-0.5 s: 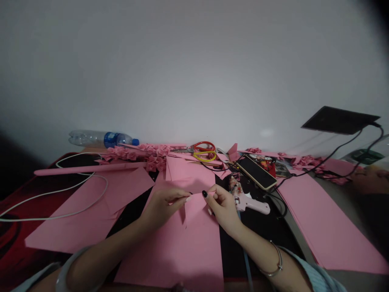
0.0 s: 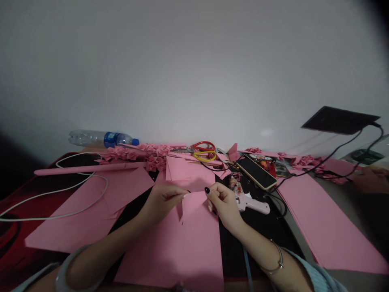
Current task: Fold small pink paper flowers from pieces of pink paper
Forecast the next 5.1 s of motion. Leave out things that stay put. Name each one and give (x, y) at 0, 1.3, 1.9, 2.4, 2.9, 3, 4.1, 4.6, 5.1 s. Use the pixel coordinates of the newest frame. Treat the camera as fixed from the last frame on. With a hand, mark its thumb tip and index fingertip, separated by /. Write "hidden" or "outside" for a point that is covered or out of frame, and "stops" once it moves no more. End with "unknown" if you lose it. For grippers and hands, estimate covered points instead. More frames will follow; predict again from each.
left hand: (186, 195)/(192, 197) (179, 197)/(188, 198) (180, 198)/(190, 199) (181, 192)/(187, 194) (186, 196)/(192, 193) (187, 196)/(193, 192) (191, 204)/(193, 199) (192, 210)/(191, 212) (192, 215)/(186, 215)
right hand: (206, 187)/(210, 198) (207, 197)/(205, 201) (203, 195)/(205, 202) (208, 186)/(207, 199) (196, 197)/(203, 204) (197, 194)/(205, 203) (198, 195)/(208, 205) (197, 196)/(208, 206) (195, 199)/(208, 208)

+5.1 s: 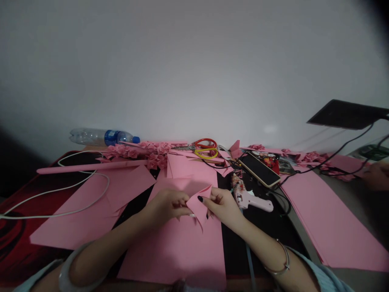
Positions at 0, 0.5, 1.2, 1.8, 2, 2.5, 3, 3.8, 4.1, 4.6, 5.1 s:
left hand: (194, 213)/(188, 213) (194, 204)/(186, 216) (194, 208)/(193, 205) (192, 200)/(187, 197) (192, 199)/(187, 198) (192, 200)/(186, 202) (190, 199)/(187, 202) (191, 200)/(187, 202) (191, 201)/(187, 202) (191, 201)/(187, 200) (191, 199)/(190, 193)
right hand: (197, 197)/(210, 206) (196, 199)/(209, 207) (200, 194)/(212, 203) (205, 191)/(217, 202) stops

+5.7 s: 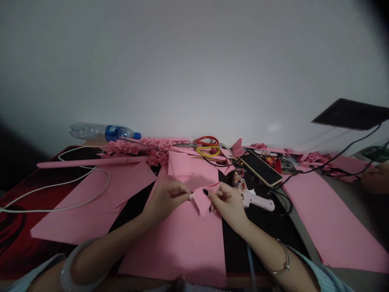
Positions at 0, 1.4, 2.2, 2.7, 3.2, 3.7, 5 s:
small folded pink paper piece: (202, 200) (202, 201) (199, 209) (198, 209) (197, 203) (196, 195) (198, 204)
left hand: (192, 195)/(190, 198) (196, 199)/(194, 192) (197, 207)/(190, 210) (198, 209)/(190, 210) (195, 202)/(189, 205) (195, 193)/(190, 197) (195, 199)/(191, 201)
right hand: (206, 191)/(217, 200) (203, 192)/(218, 202) (200, 192)/(209, 202) (201, 192)/(212, 200) (201, 193)/(205, 204) (195, 200)/(197, 212) (197, 195)/(206, 201)

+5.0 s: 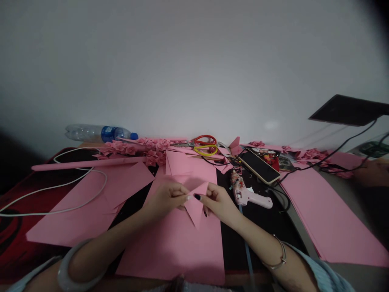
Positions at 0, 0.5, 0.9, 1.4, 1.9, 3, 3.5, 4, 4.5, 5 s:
small folded pink paper piece: (196, 204) (197, 199) (192, 189) (193, 186) (196, 187) (196, 197) (195, 197) (195, 194) (195, 199) (194, 207)
left hand: (193, 198)/(189, 200) (194, 197)/(191, 197) (190, 182)/(192, 184) (190, 181)/(192, 178) (195, 194)/(195, 181) (197, 195)/(196, 193) (194, 193)/(195, 193) (189, 190)/(192, 183) (191, 189)/(191, 191) (193, 200)/(191, 206)
right hand: (195, 195)/(204, 200) (213, 177)/(209, 187) (193, 205)/(192, 174) (198, 197)/(193, 175) (204, 184)/(200, 199) (199, 193)/(195, 196) (197, 196)/(193, 187) (202, 190)/(193, 185) (204, 191)/(199, 191) (195, 197)/(199, 199)

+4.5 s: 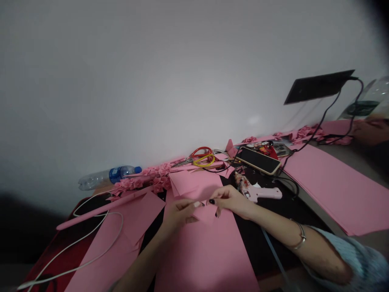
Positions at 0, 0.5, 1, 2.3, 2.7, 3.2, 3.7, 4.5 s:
small folded pink paper piece: (205, 212) (207, 219) (206, 214) (207, 207) (210, 206) (207, 204) stops
left hand: (199, 204)/(200, 205) (205, 213)/(205, 220) (205, 208)/(195, 218) (202, 214)/(199, 198) (201, 213)/(204, 204) (200, 205)/(200, 217) (203, 207)/(201, 217) (198, 202)/(197, 205)
right hand: (211, 201)/(208, 203) (205, 209)/(210, 210) (208, 198)/(216, 205) (213, 190)/(222, 199) (212, 189)/(220, 199) (208, 204)/(205, 201) (207, 205)/(206, 206) (214, 198)/(208, 201)

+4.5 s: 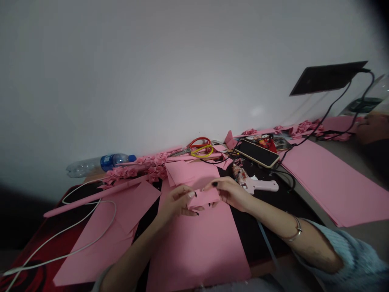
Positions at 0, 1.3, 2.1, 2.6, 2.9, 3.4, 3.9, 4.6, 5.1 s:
small folded pink paper piece: (204, 198) (200, 197) (200, 197) (200, 197) (200, 197) (200, 197) (201, 202) (207, 211) (202, 203)
left hand: (195, 193)/(193, 196) (198, 199)/(199, 189) (196, 200)/(199, 189) (196, 199)/(199, 189) (197, 198)/(199, 189) (196, 199)/(198, 196) (197, 203)/(197, 206) (205, 211)/(203, 214) (199, 203)/(193, 208)
right hand: (212, 189)/(205, 192) (207, 196)/(199, 189) (206, 196)/(199, 188) (206, 197)/(199, 189) (206, 196)/(199, 188) (207, 197)/(198, 187) (207, 201)/(203, 197) (202, 200)/(220, 203) (209, 184)/(225, 194)

